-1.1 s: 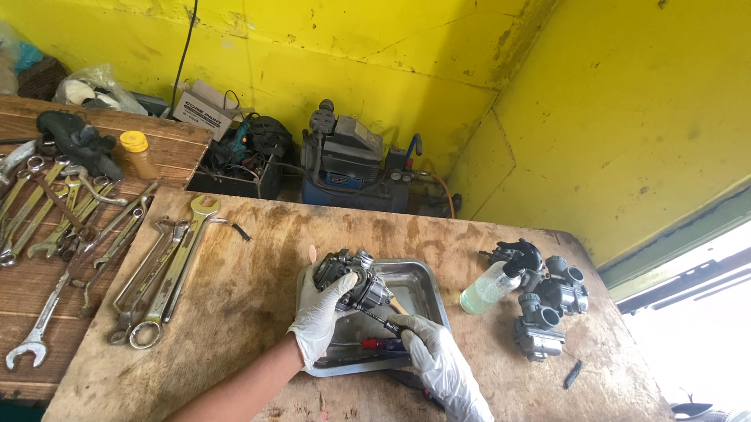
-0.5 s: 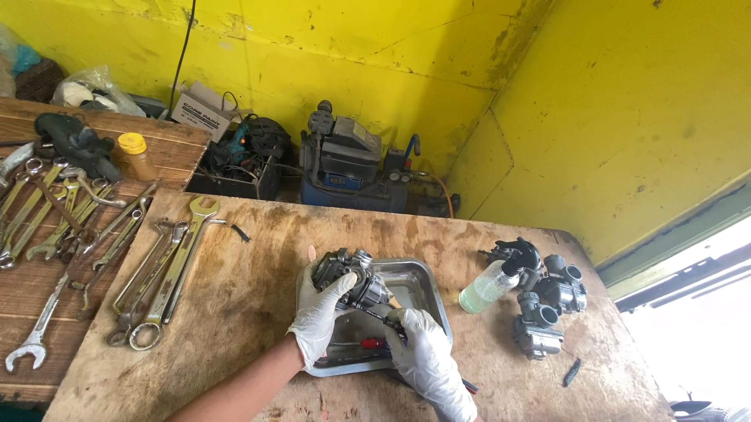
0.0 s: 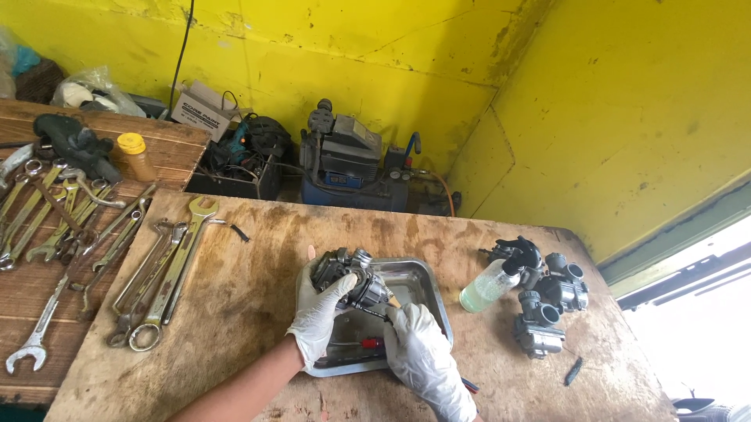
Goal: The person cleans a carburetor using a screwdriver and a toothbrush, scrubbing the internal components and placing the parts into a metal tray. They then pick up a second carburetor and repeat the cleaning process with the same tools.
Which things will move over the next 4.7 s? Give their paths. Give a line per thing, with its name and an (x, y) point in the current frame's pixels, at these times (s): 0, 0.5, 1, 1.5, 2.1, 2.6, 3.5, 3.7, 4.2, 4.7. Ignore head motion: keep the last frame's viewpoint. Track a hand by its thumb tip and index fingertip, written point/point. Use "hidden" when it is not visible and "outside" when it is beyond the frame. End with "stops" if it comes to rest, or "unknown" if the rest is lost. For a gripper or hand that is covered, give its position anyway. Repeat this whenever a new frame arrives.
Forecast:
grey metal carburetor: (351, 281) (351, 283) (351, 282) (353, 284) (356, 288) (356, 289) (358, 293) stops
black-handled screwdriver: (387, 321) (384, 321) (391, 339) (371, 342) (370, 342) (372, 345) (411, 328) (428, 308) (406, 319) (409, 319)
left hand: (352, 277)/(329, 256) (352, 278)/(327, 257) (351, 277)/(330, 257) (354, 277)/(321, 250) (356, 280)/(334, 257) (357, 281)/(330, 256) (355, 282)/(346, 269) (357, 284)/(341, 266) (359, 285)/(344, 266) (364, 294)/(348, 267)
right hand: (388, 327)/(385, 311) (387, 327)/(381, 311) (378, 326)/(381, 315) (372, 320)/(366, 314) (374, 318)/(373, 328) (373, 321)/(374, 325) (395, 319)/(401, 323) (415, 314)/(407, 311) (406, 326)/(394, 318) (407, 326)/(397, 324)

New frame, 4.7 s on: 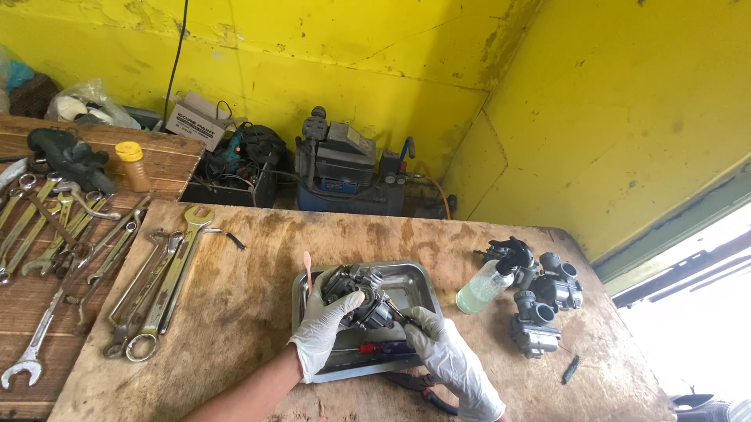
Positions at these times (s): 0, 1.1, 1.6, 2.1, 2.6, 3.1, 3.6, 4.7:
right hand: (404, 326)/(394, 325) (407, 325)/(401, 311) (404, 318)/(396, 308) (405, 326)/(398, 314) (401, 324)/(398, 317) (405, 326)/(402, 313) (413, 332)/(400, 314) (419, 336)/(408, 338)

